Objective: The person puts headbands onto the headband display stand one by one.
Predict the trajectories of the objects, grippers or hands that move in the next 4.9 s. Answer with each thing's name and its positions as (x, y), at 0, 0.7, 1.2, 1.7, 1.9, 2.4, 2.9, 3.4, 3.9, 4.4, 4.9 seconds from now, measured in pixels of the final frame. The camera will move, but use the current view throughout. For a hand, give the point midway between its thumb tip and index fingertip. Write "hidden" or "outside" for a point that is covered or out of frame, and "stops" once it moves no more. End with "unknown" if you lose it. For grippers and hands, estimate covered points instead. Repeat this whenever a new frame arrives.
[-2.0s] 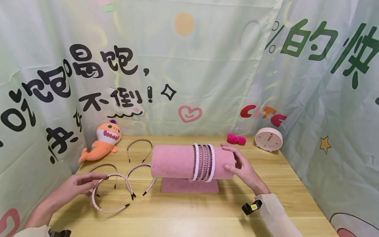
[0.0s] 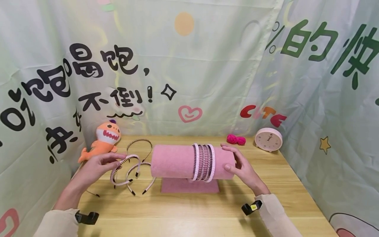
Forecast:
white toothed headband: (125, 170) (135, 160) (142, 160) (148, 160) (148, 161) (150, 161) (151, 161) (152, 160) (153, 161) (159, 161) (159, 161)
left hand: (125, 160) (132, 148) (141, 147) (151, 148) (153, 148) (155, 149) (157, 148) (154, 151) (154, 156) (161, 155) (162, 151)

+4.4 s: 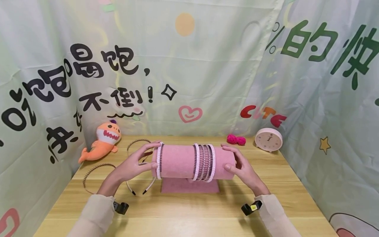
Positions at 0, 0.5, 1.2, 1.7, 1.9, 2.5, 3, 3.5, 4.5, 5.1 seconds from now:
white toothed headband: (159, 161) (160, 161) (169, 161) (175, 161) (178, 162) (185, 162) stops
left hand: (161, 155) (162, 151) (172, 151) (179, 151) (181, 151) (189, 152) (189, 149) (158, 139) (140, 163) (141, 171)

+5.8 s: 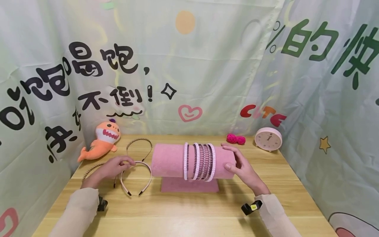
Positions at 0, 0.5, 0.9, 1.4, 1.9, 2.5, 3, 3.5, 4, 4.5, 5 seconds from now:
white toothed headband: (136, 178) (133, 181) (129, 182) (128, 183) (127, 179) (125, 175) (125, 172) (133, 161) (142, 161) (148, 161) (152, 160)
left hand: (135, 167) (132, 167) (128, 168) (125, 169) (119, 168) (118, 163) (120, 160) (128, 152) (140, 151) (151, 149) (156, 148)

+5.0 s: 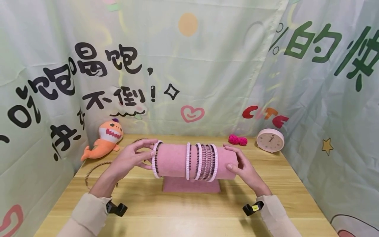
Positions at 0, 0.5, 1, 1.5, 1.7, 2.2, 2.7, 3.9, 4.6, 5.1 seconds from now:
white toothed headband: (155, 159) (157, 160) (159, 160) (167, 160) (168, 160) (175, 161) (180, 161) stops
left hand: (159, 148) (161, 149) (161, 150) (169, 150) (171, 150) (178, 150) (185, 151) (166, 143) (129, 146) (110, 159)

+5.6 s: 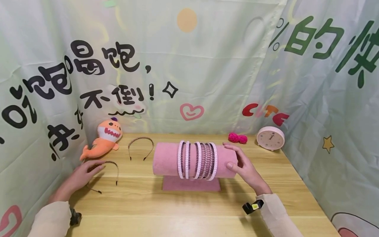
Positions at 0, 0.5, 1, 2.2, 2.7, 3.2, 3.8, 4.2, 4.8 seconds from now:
brown wavy headband: (102, 176) (103, 178) (108, 175) (107, 177) (107, 179) (108, 178) (112, 174) (116, 169) (134, 158)
left hand: (107, 165) (105, 167) (103, 167) (99, 169) (96, 173) (99, 170) (102, 161) (112, 157) (131, 147)

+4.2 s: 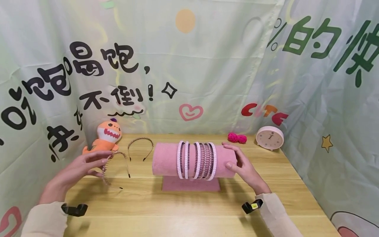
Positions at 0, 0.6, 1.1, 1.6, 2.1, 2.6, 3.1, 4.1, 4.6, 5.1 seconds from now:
brown wavy headband: (115, 170) (133, 159) (144, 157) (151, 158) (154, 159) (155, 160) (158, 159) (173, 160) stops
left hand: (112, 158) (131, 147) (143, 147) (153, 147) (158, 148) (158, 148) (160, 149) (176, 150) (174, 147) (155, 136)

